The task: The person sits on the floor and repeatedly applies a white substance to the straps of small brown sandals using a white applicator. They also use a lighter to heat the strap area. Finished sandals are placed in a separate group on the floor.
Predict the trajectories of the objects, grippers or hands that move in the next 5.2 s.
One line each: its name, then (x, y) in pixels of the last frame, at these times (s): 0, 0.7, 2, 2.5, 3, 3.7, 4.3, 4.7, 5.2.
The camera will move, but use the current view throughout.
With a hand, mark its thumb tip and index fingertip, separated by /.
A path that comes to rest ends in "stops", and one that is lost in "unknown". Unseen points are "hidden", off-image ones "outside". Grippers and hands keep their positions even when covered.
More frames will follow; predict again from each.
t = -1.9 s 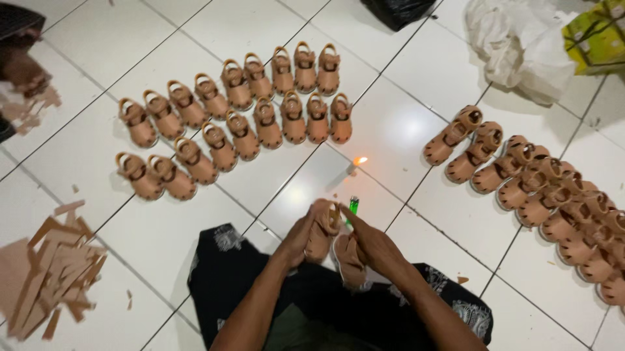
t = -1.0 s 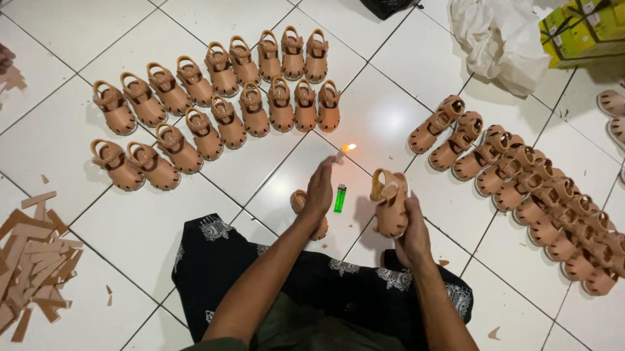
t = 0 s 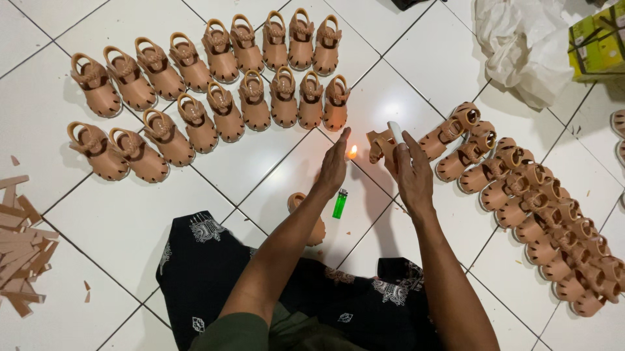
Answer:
small brown sandal with white sole: (387, 148) (372, 134) (340, 114) (336, 112) (340, 100) (346, 105) (317, 155) (308, 215) (308, 257)
left hand: (340, 143)/(347, 130) (334, 133)/(343, 123) (310, 119)/(322, 108) (307, 114)/(318, 103) (300, 113)/(312, 102) (305, 115)/(316, 106) (315, 162)/(326, 159) (317, 227)/(316, 205) (294, 226)/(342, 229)
right hand: (403, 145)/(404, 133) (381, 131)/(388, 121) (344, 109)/(359, 99) (338, 109)/(354, 98) (339, 124)/(354, 81) (351, 128)/(360, 87) (320, 170)/(352, 132) (326, 218)/(323, 222) (354, 253)/(351, 223)

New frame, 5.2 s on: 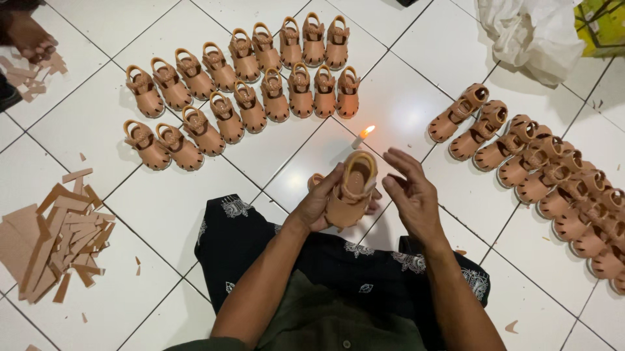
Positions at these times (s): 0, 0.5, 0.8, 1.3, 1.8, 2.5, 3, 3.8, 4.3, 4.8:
small brown sandal with white sole: (352, 190) (385, 188) (388, 191) (389, 200) (387, 200) (396, 189) (376, 195) (418, 191) (423, 194) (423, 194)
small brown sandal with white sole: (315, 182) (315, 182) (315, 182) (315, 182) (315, 182) (315, 182) (315, 182) (315, 182) (367, 203) (453, 174)
left hand: (341, 164)/(375, 172) (379, 191)/(384, 160) (386, 196)/(389, 161) (390, 202)/(392, 171) (394, 199)/(396, 173) (394, 189)/(393, 165) (374, 173)/(386, 172) (328, 183)/(324, 176) (365, 193)/(363, 200) (356, 140)/(362, 133)
right hand: (385, 181)/(382, 163) (389, 185)/(392, 182) (391, 185)/(392, 184) (396, 190)/(394, 193) (390, 197)/(394, 198) (393, 187)/(403, 193) (394, 206)/(399, 202) (417, 201)/(441, 188) (390, 205)/(373, 203) (487, 170)/(465, 161)

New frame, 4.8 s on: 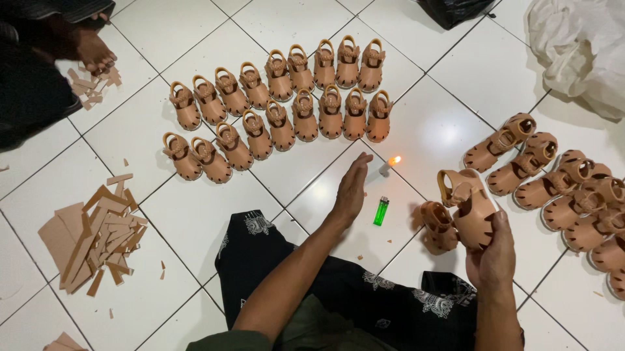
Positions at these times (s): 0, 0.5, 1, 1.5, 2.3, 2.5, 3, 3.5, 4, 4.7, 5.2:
small brown sandal with white sole: (471, 209) (488, 187) (456, 145) (410, 120) (394, 113) (393, 114) (398, 117) (385, 117) (394, 116) (396, 115) (395, 124)
left hand: (363, 167)/(372, 159) (376, 151)/(384, 139) (380, 135)/(384, 125) (377, 139)/(382, 131) (375, 140)/(381, 130) (374, 138)/(380, 129) (371, 138)/(379, 130) (364, 139)/(371, 131) (366, 137)/(373, 128) (364, 140)/(372, 132) (362, 138)/(368, 131)
right hand: (504, 212)/(481, 198) (519, 195)/(498, 189) (475, 158)/(471, 146) (433, 137)/(437, 127) (425, 133)/(431, 125) (425, 137)/(431, 128) (430, 141)/(444, 125) (412, 158)/(425, 123) (423, 161)/(438, 127) (420, 154)/(452, 119) (420, 166)/(433, 127)

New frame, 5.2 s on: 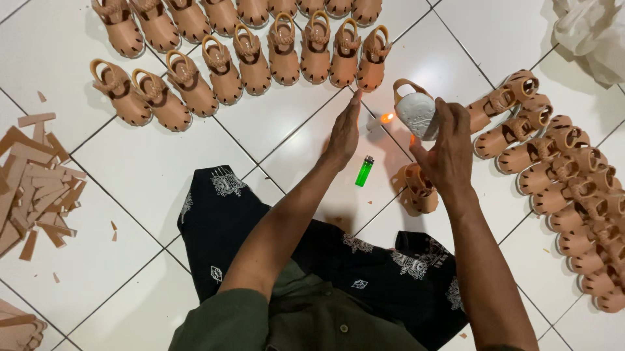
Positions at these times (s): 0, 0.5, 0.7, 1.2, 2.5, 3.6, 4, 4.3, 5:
small brown sandal with white sole: (420, 190) (420, 190) (420, 190) (420, 190) (420, 190) (420, 190) (420, 190) (420, 190) (399, 196)
small brown sandal with white sole: (416, 111) (406, 161) (402, 166) (374, 187) (402, 200) (398, 203) (350, 190) (326, 185) (340, 179)
left hand: (354, 102)/(359, 90) (407, 194)/(404, 169) (409, 191)/(399, 170) (375, 182)/(394, 173) (405, 218)/(411, 183) (400, 213)/(402, 187) (333, 170)/(373, 183) (315, 162)/(344, 175) (338, 197)/(335, 171)
right hand: (415, 140)/(440, 99) (409, 174)/(418, 166) (421, 173)/(408, 166) (416, 196)/(418, 170) (406, 213)/(412, 207) (413, 212)/(411, 203) (394, 218)/(384, 198) (401, 207)/(417, 186) (406, 216)/(415, 185)

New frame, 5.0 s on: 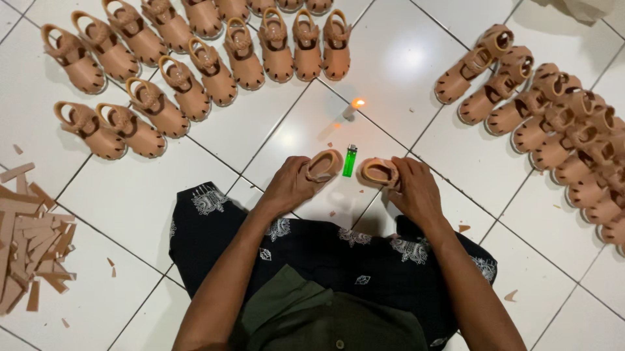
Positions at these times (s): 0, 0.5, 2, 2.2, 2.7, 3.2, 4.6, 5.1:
small brown sandal with white sole: (382, 174) (362, 196) (439, 40) (441, 43) (431, 30) stops
small brown sandal with white sole: (321, 168) (330, 195) (465, 2) (466, 4) outside stops
small brown sandal with white sole: (336, 46) (336, 46) (336, 46) (336, 46) (337, 41) (400, 137) (401, 58) (392, 64)
left hand: (315, 185)/(309, 160) (310, 212)/(318, 183) (306, 142)/(300, 91) (309, 140)/(302, 91) (302, 140)/(295, 89) (340, 138)/(330, 132) (282, 66)/(287, 51) (291, 66)/(299, 47)
right hand: (392, 192)/(394, 159) (374, 212)/(369, 176) (452, 26)/(468, 6) (456, 28)/(472, 8) (346, 23)/(344, 11) (415, 148)/(422, 134) (413, 51)/(418, 29) (390, 50)/(400, 28)

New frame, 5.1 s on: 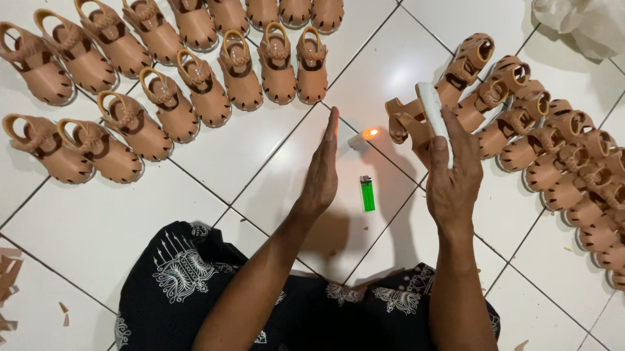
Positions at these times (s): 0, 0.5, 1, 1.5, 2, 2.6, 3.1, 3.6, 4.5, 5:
small brown sandal with white sole: (418, 125) (407, 127) (404, 126) (426, 112) (401, 112) (398, 117) (385, 124) (396, 132) (380, 308) (358, 327)
left hand: (328, 136)/(331, 110) (328, 139)/(332, 110) (329, 138)/(336, 112) (328, 141)/(333, 112) (324, 137)/(332, 110) (322, 142)/(326, 115) (332, 144)/(329, 115) (357, 154)/(342, 117) (391, 322)/(375, 288) outside/(384, 319)
right hand: (439, 136)/(445, 111) (419, 138)/(431, 114) (416, 135)/(428, 113) (405, 146)/(459, 105) (398, 141)/(426, 104) (396, 145)/(427, 111) (392, 148)/(414, 115) (387, 169)/(436, 119) (454, 330)/(412, 317) outside/(424, 309)

